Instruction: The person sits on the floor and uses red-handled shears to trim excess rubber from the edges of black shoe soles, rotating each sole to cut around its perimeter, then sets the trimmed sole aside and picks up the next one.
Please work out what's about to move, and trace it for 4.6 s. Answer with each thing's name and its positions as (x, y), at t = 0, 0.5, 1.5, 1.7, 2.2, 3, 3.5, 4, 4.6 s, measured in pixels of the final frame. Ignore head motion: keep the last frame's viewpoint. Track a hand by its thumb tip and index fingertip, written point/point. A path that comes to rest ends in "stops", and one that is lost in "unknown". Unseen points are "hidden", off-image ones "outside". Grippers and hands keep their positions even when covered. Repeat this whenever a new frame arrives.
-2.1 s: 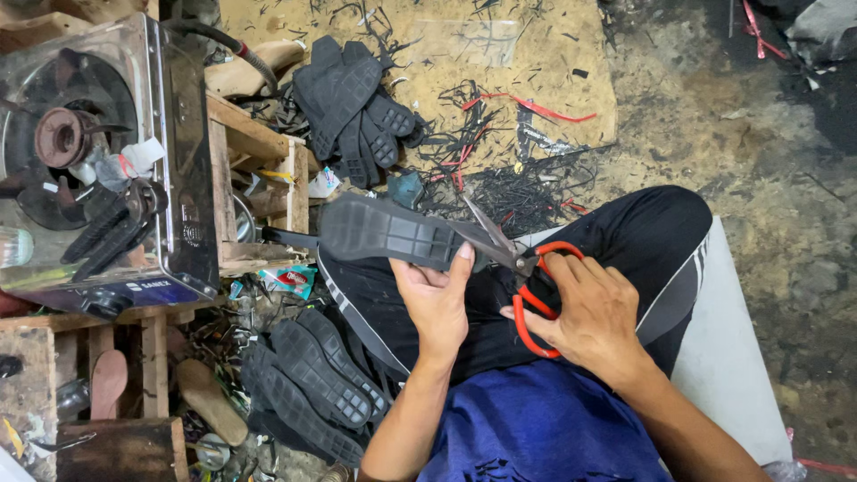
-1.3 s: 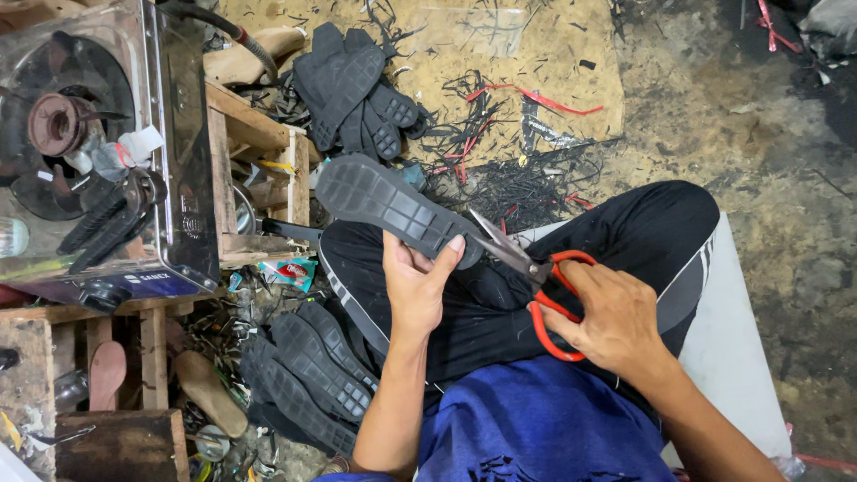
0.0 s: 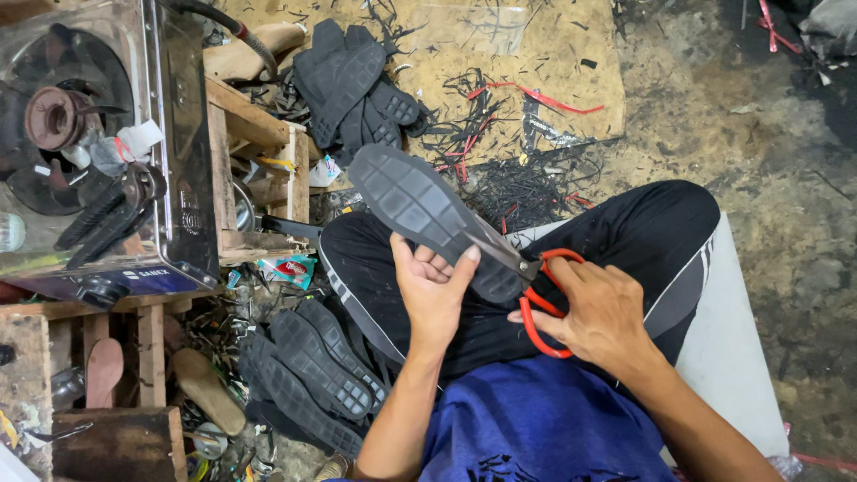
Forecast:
red-handled shears: (529, 272) (530, 283) (526, 272) (523, 261) (522, 263) (529, 247) (543, 245) (552, 263) (553, 267)
black rubber shoe sole: (437, 224) (422, 224) (447, 231) (453, 242) (446, 244) (464, 254) (457, 266) (447, 277) (445, 279)
left hand: (473, 252)/(421, 213) (442, 239)/(402, 208) (452, 239)/(422, 213) (469, 250)/(440, 223) (454, 247)/(435, 218) (468, 258)/(451, 219) (458, 273)/(449, 221) (444, 286)/(450, 232) (447, 278)/(456, 234)
right hand: (516, 323)/(550, 269) (519, 330)/(547, 279) (510, 319)/(542, 270) (507, 308)/(546, 262) (506, 310)/(543, 261) (512, 296)/(550, 254) (540, 295)/(571, 248) (560, 309)/(580, 261) (563, 311)/(579, 262)

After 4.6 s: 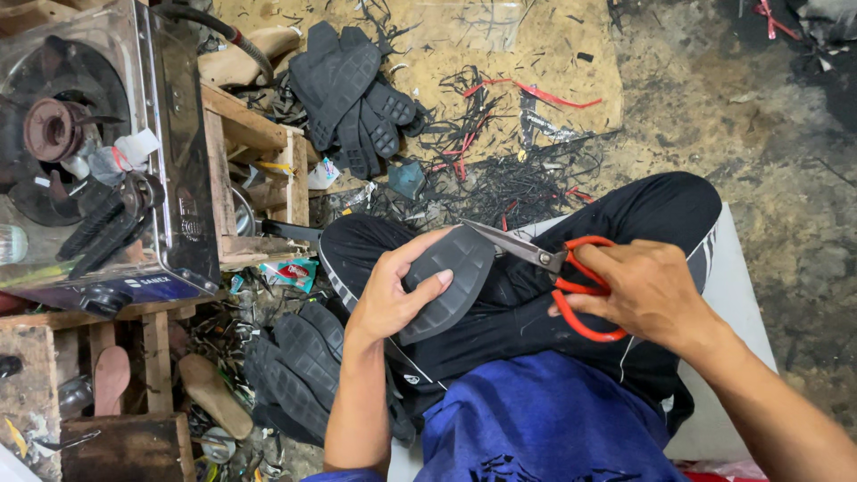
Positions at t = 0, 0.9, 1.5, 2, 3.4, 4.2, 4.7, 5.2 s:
red-handled shears: (554, 264) (553, 255) (515, 248) (526, 264) (548, 276) (542, 278) (539, 291) (530, 283)
black rubber shoe sole: (446, 278) (364, 190) (407, 248) (403, 222) (395, 223) (332, 230) (370, 223) (408, 224)
left hand: (447, 277)/(455, 233) (425, 231)/(391, 196) (445, 246)/(411, 224) (438, 240)/(414, 212) (398, 229)/(396, 209) (385, 232)/(357, 218) (412, 239)/(384, 218) (444, 256)/(420, 229)
right hand: (565, 307)/(580, 258) (544, 298)/(559, 285) (494, 299)/(534, 250) (514, 316)/(550, 263) (542, 304)/(553, 309) (536, 308)/(551, 311) (529, 330)/(548, 299) (518, 324)/(538, 284)

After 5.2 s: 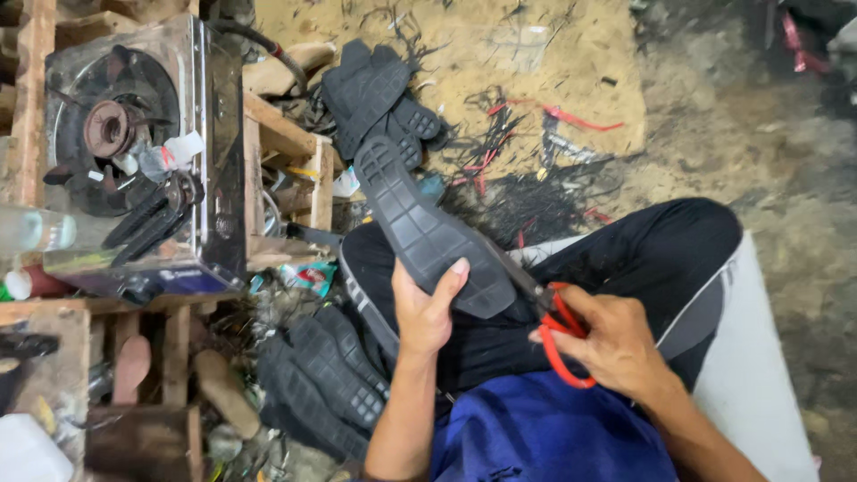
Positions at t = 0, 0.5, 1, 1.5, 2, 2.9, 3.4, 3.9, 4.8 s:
red-handled shears: (545, 300) (540, 279) (567, 285) (568, 266) (585, 238) (590, 233) (579, 219) (524, 261) (555, 264)
black rubber shoe sole: (428, 234) (446, 246) (474, 230) (441, 276) (342, 403) hidden hidden hidden hidden
black rubber shoe sole: (371, 102) (371, 102) (371, 102) (371, 102) (371, 102) (376, 108) (373, 101) (490, 265) (479, 275)
left hand: (461, 267)/(440, 240) (443, 249)/(434, 225) (478, 238)/(464, 215) (428, 266)/(427, 252) (353, 311)/(330, 296) (400, 118)/(353, 86) (408, 90)/(387, 91) (494, 245)/(507, 229) (484, 257)/(482, 248)
right hand: (532, 340)/(554, 301) (532, 307)/(553, 307) (553, 315)/(574, 285) (558, 289)/(570, 274) (578, 255)/(583, 243) (580, 252)/(605, 224) (572, 240)/(589, 215) (526, 282)/(534, 257) (535, 294)/(537, 296)

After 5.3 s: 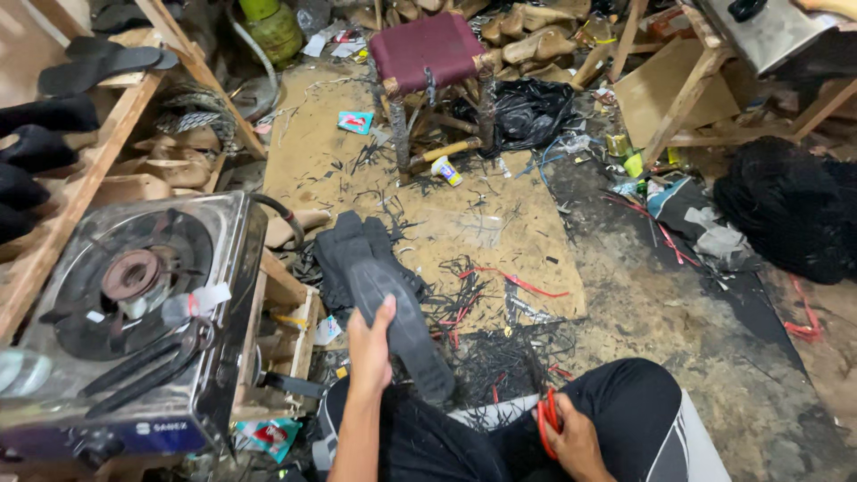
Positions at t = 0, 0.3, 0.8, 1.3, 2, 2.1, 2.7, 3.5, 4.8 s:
red-handled shears: (545, 396) (529, 402) (524, 411) (532, 432) (535, 439) (536, 440) (533, 436) (512, 406) (515, 404)
black rubber shoe sole: (399, 328) (409, 301) (402, 296) (387, 294) (380, 298) (379, 298) (378, 303) (404, 291) (456, 383)
left hand: (389, 299)/(390, 291) (401, 265)/(396, 258) (403, 285)/(400, 280) (391, 302)/(390, 292) (380, 311)/(380, 300) (379, 311)/(378, 300) (374, 311)/(373, 301) (406, 291)/(407, 291) (445, 369)/(437, 348)
right hand: (529, 410)/(540, 393) (524, 422)/(534, 381) (526, 423)/(535, 388) (543, 456)/(546, 420) (543, 466)/(536, 426) (540, 459)/(533, 422) (540, 451)/(532, 418) (520, 430)/(528, 396) (502, 451)/(534, 407)

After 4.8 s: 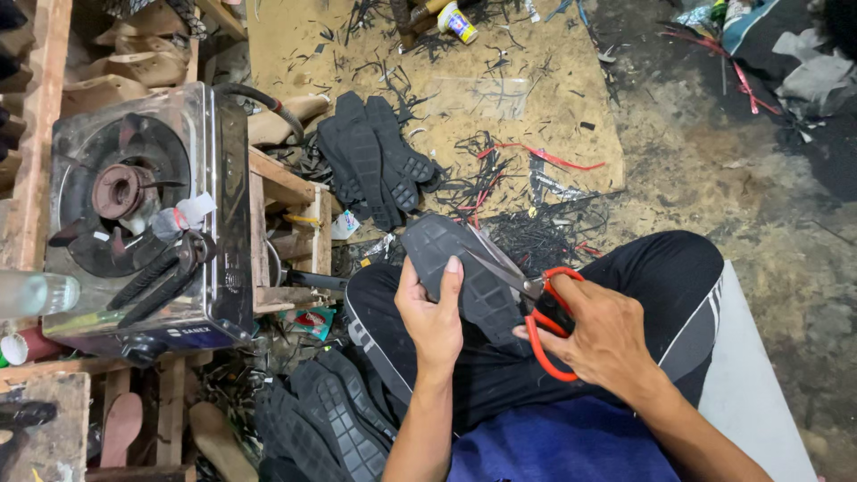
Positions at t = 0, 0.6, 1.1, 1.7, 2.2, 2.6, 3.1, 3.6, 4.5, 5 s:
red-handled shears: (533, 289) (532, 307) (529, 299) (547, 294) (542, 292) (546, 299) (555, 314) (568, 289) (526, 295) (532, 307)
black rubber shoe sole: (462, 278) (449, 278) (466, 297) (460, 303) (463, 325) (458, 326) (455, 331) (397, 248) (428, 280) (423, 268)
left hand: (456, 261)/(447, 240) (445, 264)/(437, 242) (468, 284)/(460, 258) (468, 294)/(461, 258) (472, 319)/(474, 274) (468, 323)/(474, 276) (460, 336)/(474, 291) (348, 268)/(320, 257) (460, 287)/(424, 267) (457, 288)/(431, 259)
right hand: (519, 332)/(553, 290) (525, 351)/(549, 304) (520, 339)/(548, 302) (540, 337)/(563, 296) (551, 339)/(571, 287) (553, 347)/(570, 295) (564, 362)/(579, 315) (564, 326)/(589, 321) (510, 340)/(544, 287) (527, 348)/(559, 310)

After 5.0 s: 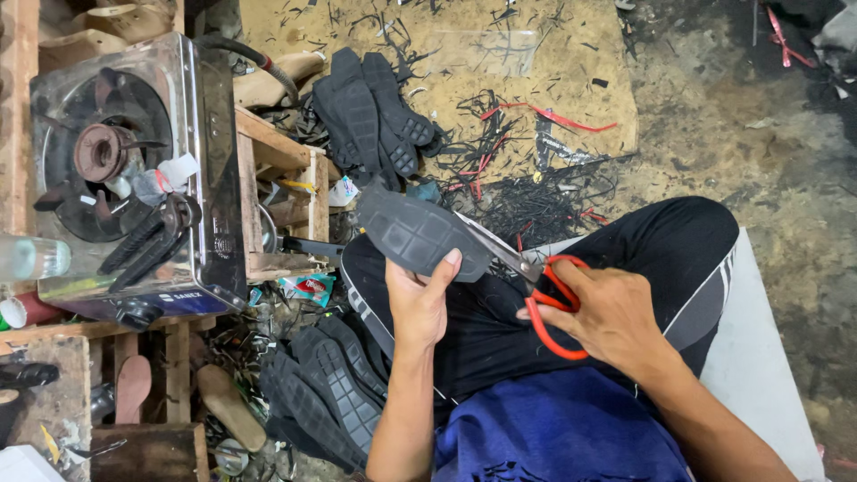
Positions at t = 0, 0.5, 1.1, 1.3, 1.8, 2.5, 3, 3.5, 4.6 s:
red-handled shears: (532, 274) (535, 278) (532, 276) (533, 282) (546, 277) (539, 277) (542, 282) (532, 292) (534, 278)
black rubber shoe sole: (419, 234) (421, 232) (428, 231) (429, 231) (420, 227) (440, 230) (435, 228) (449, 233) (473, 269)
left hand: (454, 255)/(427, 226) (452, 251)/(431, 226) (465, 264)/(443, 235) (455, 261)/(438, 232) (444, 249)/(403, 203) (465, 265)/(425, 206) (451, 256)/(418, 212) (461, 257)/(423, 216) (463, 252)/(456, 230)
right hand: (525, 316)/(559, 278) (527, 324)/(559, 269) (526, 321)/(558, 275) (527, 325)/(554, 279) (535, 318)/(561, 290) (535, 324)/(563, 273) (539, 321)/(560, 278) (538, 323)/(552, 318) (526, 319)/(556, 274)

